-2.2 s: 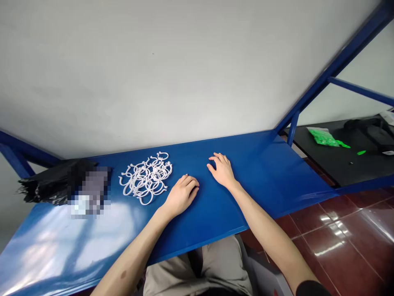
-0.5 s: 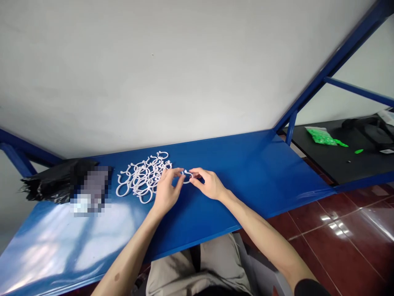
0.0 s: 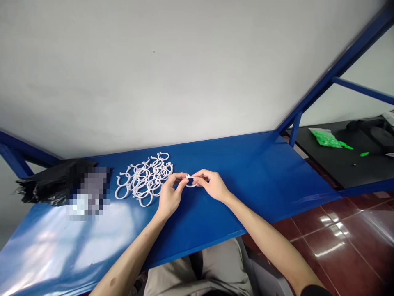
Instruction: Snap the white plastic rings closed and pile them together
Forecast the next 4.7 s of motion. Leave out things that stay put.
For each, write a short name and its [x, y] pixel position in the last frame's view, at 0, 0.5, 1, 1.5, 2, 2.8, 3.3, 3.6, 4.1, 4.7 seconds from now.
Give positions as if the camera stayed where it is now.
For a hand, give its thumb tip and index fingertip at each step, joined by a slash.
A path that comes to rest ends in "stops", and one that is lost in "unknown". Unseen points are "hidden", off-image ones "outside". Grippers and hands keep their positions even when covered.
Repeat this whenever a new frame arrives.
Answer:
white plastic ring: [191, 182] [191, 183] [213, 169] [215, 174] stops
white plastic ring: hidden hidden hidden [191, 175] [192, 182] [195, 188] [212, 168] [215, 166] stops
left hand: [186, 179]/[186, 177] [190, 181]/[189, 183] [164, 176]/[163, 176] [190, 185]/[193, 185] [188, 182]/[189, 180] [190, 186]/[193, 189] [156, 171]/[154, 166] [154, 167]/[153, 165] [188, 180]/[187, 177] [189, 181]/[190, 181]
right hand: [193, 178]/[192, 178] [194, 181]/[192, 184] [215, 165]/[212, 163] [195, 180]/[193, 175] [195, 181]/[192, 180] [195, 186]/[193, 190] [212, 165]/[208, 164] [218, 162]/[215, 158] [196, 180]/[191, 175] [195, 183]/[188, 181]

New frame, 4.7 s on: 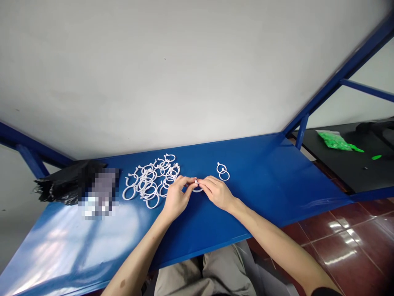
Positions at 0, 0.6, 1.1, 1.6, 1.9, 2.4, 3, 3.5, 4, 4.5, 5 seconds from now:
white plastic ring: [198, 187] [225, 168] [223, 170] [223, 171] [223, 171] [223, 171] [223, 171] hidden hidden hidden hidden
white plastic ring: hidden hidden [178, 184] [179, 186] [186, 180] [189, 180] [194, 181] [222, 164] stops
white plastic ring: hidden hidden hidden hidden hidden hidden hidden hidden [174, 178] [194, 181] [192, 185]
left hand: [195, 182]/[196, 182] [162, 182]/[164, 177] [167, 182]/[171, 179] [170, 182]/[175, 180] [175, 177]/[180, 174] [188, 177]/[190, 176] [188, 179]/[191, 175] [168, 175]/[169, 172] [180, 175]/[178, 178] [196, 185]/[194, 184] [189, 181]/[192, 182]
right hand: [201, 185]/[194, 183] [225, 164]/[223, 165] [221, 165]/[219, 165] [183, 191]/[183, 190] [193, 186]/[189, 185] [194, 179]/[192, 177] [198, 178]/[193, 176] [223, 161]/[224, 158] [224, 161]/[224, 159] [197, 179]/[195, 176] [196, 183]/[193, 186]

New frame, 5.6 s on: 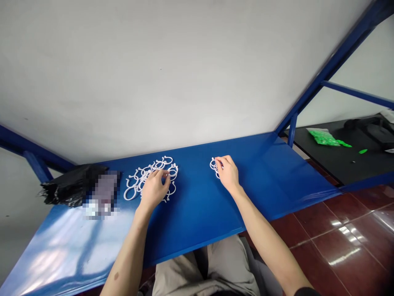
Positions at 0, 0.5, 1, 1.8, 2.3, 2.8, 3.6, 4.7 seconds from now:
white plastic ring: hidden [171, 187] [188, 182] [196, 180] [228, 181] [224, 178] stops
white plastic ring: hidden hidden hidden hidden hidden hidden [188, 175] [198, 163]
white plastic ring: hidden hidden hidden hidden hidden [179, 177] [192, 169] [192, 169]
left hand: [169, 175]/[170, 174] [175, 181]/[174, 181] [188, 179]/[184, 179] [187, 178]/[187, 177] [174, 177]/[175, 179] [182, 178]/[181, 179] [187, 180]/[189, 181] [185, 177]/[185, 168]
right hand: [217, 160]/[214, 158] [217, 160]/[215, 158] [191, 182]/[191, 179] [197, 176]/[192, 173] [228, 176]/[226, 177] [223, 172]/[225, 174] [184, 173]/[184, 175] [203, 162]/[198, 160]

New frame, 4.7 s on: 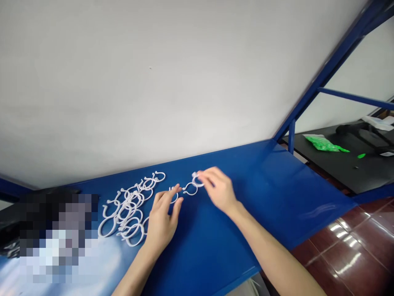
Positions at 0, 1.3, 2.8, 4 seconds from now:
white plastic ring: [191, 189] [196, 206] [219, 180] [223, 177]
white plastic ring: [173, 195] [173, 195] [175, 195] [193, 196]
left hand: [182, 198]/[182, 186] [188, 203]/[194, 197] [183, 198]/[182, 190] [193, 206]/[194, 205]
right hand: [204, 178]/[197, 176] [198, 202]/[194, 198] [217, 177]/[214, 179] [203, 200]/[200, 192]

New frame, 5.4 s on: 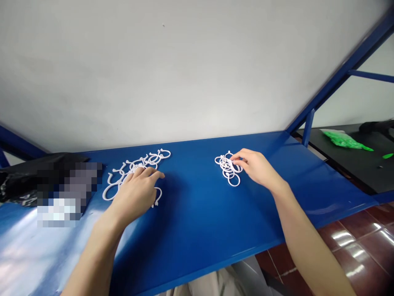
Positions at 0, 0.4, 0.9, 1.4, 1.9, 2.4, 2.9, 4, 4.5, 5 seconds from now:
white plastic ring: [236, 165] [238, 173] [241, 175] stops
white plastic ring: [156, 196] [173, 187] [194, 184] [199, 179] [200, 185] [201, 180] [238, 151] [233, 155] stops
white plastic ring: hidden hidden hidden hidden hidden hidden hidden [198, 177] [202, 183] [201, 188]
left hand: [152, 185]/[165, 177] [167, 179]/[167, 183] [189, 180]/[190, 184] [198, 181]/[198, 177] [192, 184]/[196, 186] [198, 183]/[198, 179] [160, 169]/[159, 161] [197, 187]/[201, 188] [197, 184]/[199, 182] [195, 186]/[200, 188]
right hand: [234, 160]/[230, 163] [238, 167]/[235, 168] [212, 173]/[211, 172] [205, 178]/[203, 177] [204, 184]/[201, 189] [205, 178]/[201, 179] [239, 148]/[237, 148] [205, 177]/[204, 179] [205, 180]/[203, 183] [201, 189]/[199, 192]

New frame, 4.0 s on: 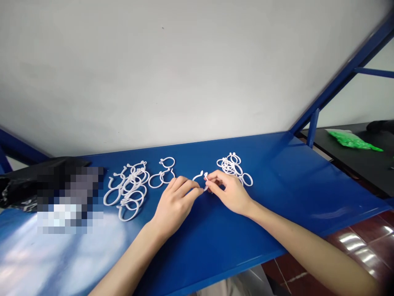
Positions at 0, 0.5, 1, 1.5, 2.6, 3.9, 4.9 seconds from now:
white plastic ring: [199, 182] [204, 187] [203, 193] [238, 160] [236, 160] hidden hidden
white plastic ring: [167, 177] [167, 177] [167, 177] hidden hidden [202, 190] [247, 169]
left hand: [199, 192]/[203, 193] [199, 188]/[201, 187] [197, 191]/[202, 193] [175, 181]/[174, 177] [172, 182]/[173, 179] [194, 189]/[197, 193] [180, 175]/[176, 168]
right hand: [207, 181]/[206, 183] [207, 185]/[205, 187] [203, 194]/[201, 196] [241, 159]/[239, 158] [236, 155]/[234, 152] [206, 189]/[203, 191] [249, 167]/[249, 170]

